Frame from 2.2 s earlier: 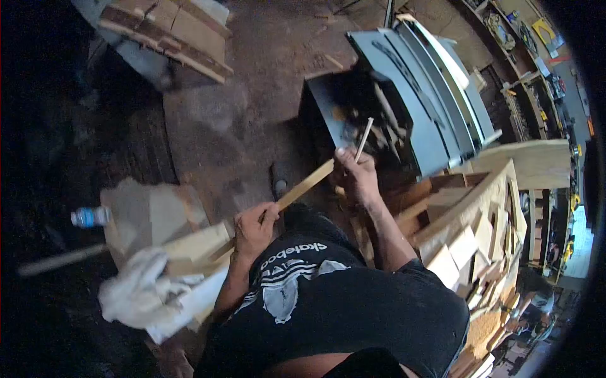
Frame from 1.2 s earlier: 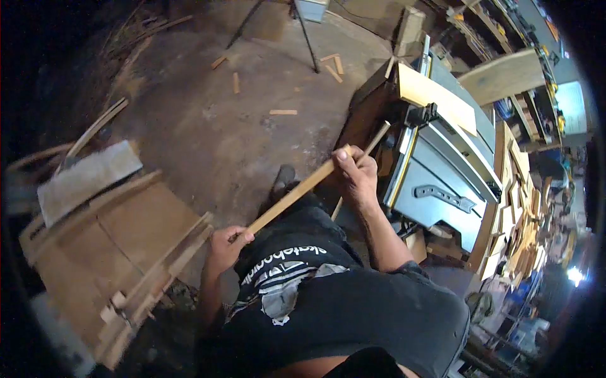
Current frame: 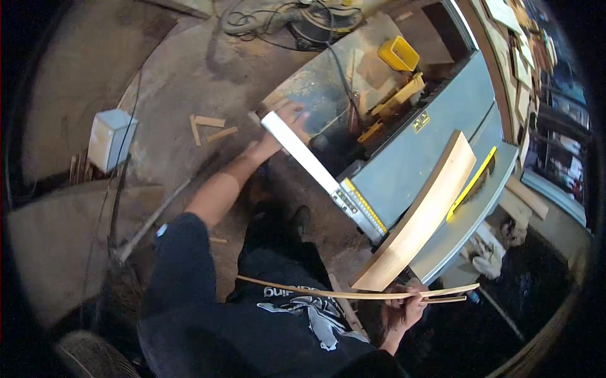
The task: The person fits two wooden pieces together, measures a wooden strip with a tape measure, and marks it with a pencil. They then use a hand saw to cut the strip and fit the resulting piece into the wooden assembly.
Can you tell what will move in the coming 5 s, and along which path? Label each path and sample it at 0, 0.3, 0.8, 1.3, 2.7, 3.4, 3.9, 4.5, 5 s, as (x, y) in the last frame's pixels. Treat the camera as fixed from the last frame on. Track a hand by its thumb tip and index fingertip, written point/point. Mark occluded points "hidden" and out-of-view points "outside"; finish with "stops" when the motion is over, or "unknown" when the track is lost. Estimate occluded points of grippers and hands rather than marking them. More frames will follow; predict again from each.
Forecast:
long thin wooden strip: (358, 296) (347, 310) (358, 310) (364, 325) (462, 261) (515, 195) (523, 149) (506, 147) (513, 132)
pencil: (440, 301) (437, 329) (429, 345) (393, 361) (484, 280) (536, 204) (545, 152) (538, 127) (548, 110)
hand saw with orange handle: (345, 90) (352, 88) (320, 111) hidden (448, 243) (532, 146) (525, 137) stops
yellow and black tape measure: hidden hidden hidden hidden (535, 125) (535, 125) (535, 125) (535, 120) (538, 105)
left hand: (306, 116)/(301, 110) (351, 106)/(346, 105) (299, 123)/(290, 118) (206, 186)/(204, 181) (451, 251)/(444, 247) (530, 168)/(532, 163) (540, 168)/(542, 161) (535, 168)/(536, 166) (534, 145)/(535, 141)
right hand: (417, 295)/(406, 290) (417, 317)/(411, 314) (420, 336)/(413, 330) (394, 355)/(391, 352) (484, 276)/(481, 275) (533, 200)/(532, 202) (542, 156)/(541, 158) (537, 130)/(538, 121) (546, 114)/(546, 108)

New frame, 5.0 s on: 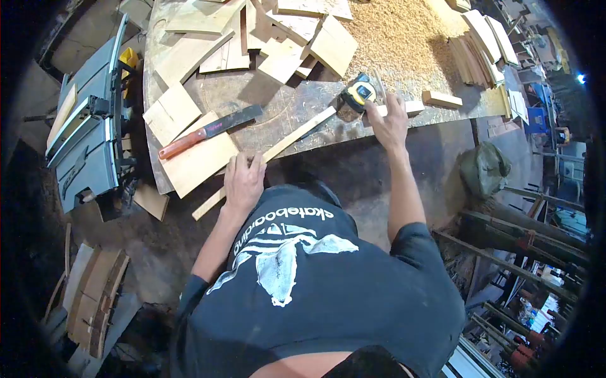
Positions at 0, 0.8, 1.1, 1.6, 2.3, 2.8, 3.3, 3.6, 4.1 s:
long thin wooden strip: (268, 155) (262, 135) (250, 147) stops
pencil: (382, 89) (423, 110) (423, 105) (419, 110) stops
yellow and black tape measure: (360, 94) (360, 94) (363, 92) (373, 160) (210, 226) (164, 214) (166, 213) (170, 219) (158, 220)
left hand: (263, 167)/(259, 154) (342, 133)/(335, 104) (368, 109)/(358, 75) (377, 186)/(365, 130) (217, 210)/(221, 207) (178, 195)/(183, 198) (180, 194)/(184, 200) (176, 193)/(178, 199) (166, 193)/(165, 202)
right hand: (371, 103)/(381, 91) (416, 121)/(420, 107) (416, 115)/(422, 103) (383, 144)/(377, 129) (334, 111)/(334, 107) (328, 104)/(334, 106) (329, 110)/(338, 107) (345, 74)/(351, 65) (418, 121)/(423, 120)

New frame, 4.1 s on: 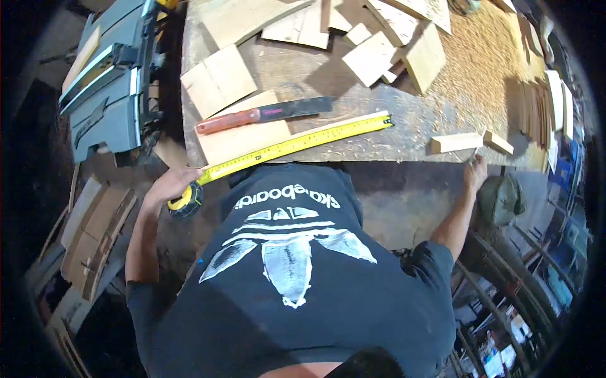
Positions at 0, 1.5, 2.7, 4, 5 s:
long thin wooden strip: (289, 138) (289, 138) (289, 138) (289, 138) (244, 141)
pencil: (475, 148) (299, 134) (311, 127) (409, 112) (401, 121)
hand saw with orange handle: (262, 114) (262, 114) (262, 114) (262, 114) (290, 96)
yellow and black tape measure: (186, 198) (160, 201) (160, 200) (381, 104) (381, 104)
left hand: (199, 171)/(195, 177) (171, 178)/(170, 186) (172, 177)/(166, 189) (364, 147)/(368, 131) (239, 160)/(236, 151)
right hand: (470, 156)/(475, 155) (275, 144)/(278, 138) (279, 136)/(282, 133) (405, 129)/(417, 121) (231, 125)/(254, 114)

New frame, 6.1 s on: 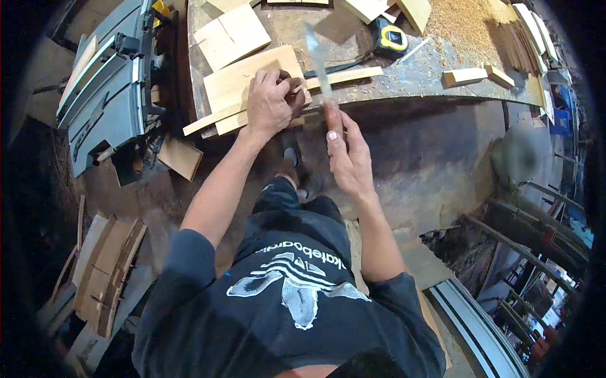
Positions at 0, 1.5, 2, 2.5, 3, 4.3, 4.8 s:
hand saw with orange handle: (325, 87) (325, 98) (328, 97) (317, 100) (312, 98) (313, 101) (314, 94)
right hand: (329, 134)/(336, 114) (332, 136)/(335, 121) (338, 132)/(342, 104) (331, 138)/(327, 110) (328, 139)/(328, 105) (331, 144)/(332, 110) (325, 135)/(326, 102)

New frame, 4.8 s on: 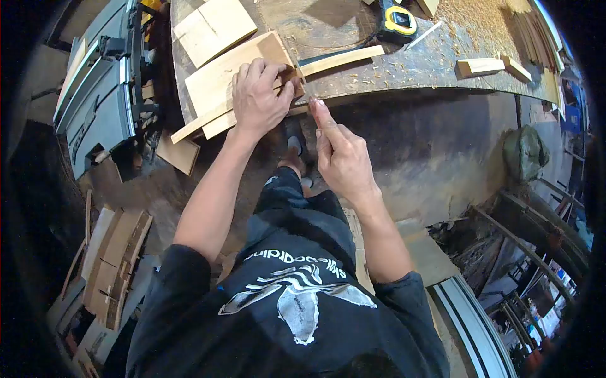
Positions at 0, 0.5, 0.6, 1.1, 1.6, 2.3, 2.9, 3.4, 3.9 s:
long thin wooden strip: (275, 81) (268, 84) (268, 85) (270, 84) (271, 84) (269, 84) (270, 84) (230, 104) (228, 100)
hand saw with orange handle: (307, 87) (307, 87) (310, 87) (303, 77) (302, 77) (308, 91) (302, 79) (313, 103) (386, 87)
right hand: (319, 136)/(318, 98) (323, 133)/(318, 101) (322, 132)/(319, 99) (315, 122)/(315, 87) (315, 123)/(314, 89) (323, 136)/(318, 104) (313, 127)/(313, 90) (317, 148)/(319, 112) (367, 154)/(392, 123)

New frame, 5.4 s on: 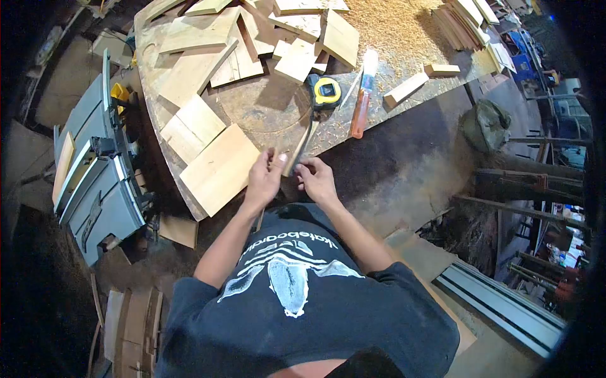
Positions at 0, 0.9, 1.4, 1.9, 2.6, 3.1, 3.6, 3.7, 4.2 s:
long thin wooden strip: (266, 189) (290, 197) (294, 178) (270, 184) (291, 200) (297, 195) stops
short cut wooden strip: (299, 151) (350, 156) (297, 149) (272, 158) (304, 175) stops
left hand: (285, 156)/(280, 152) (293, 164)/(287, 155) (278, 149)/(300, 150) (269, 163)/(288, 162) (297, 176)/(309, 183) (305, 179)/(314, 178) (303, 194)/(307, 186) (300, 191)/(305, 191) (297, 198)/(302, 194)
right hand: (300, 166)/(303, 163) (343, 155)/(340, 155) (298, 165)/(297, 148) (280, 155)/(287, 116) (314, 154)/(318, 134) (320, 141)/(321, 127) (318, 137)/(320, 122) (317, 138)/(319, 121) (314, 149)/(318, 129)

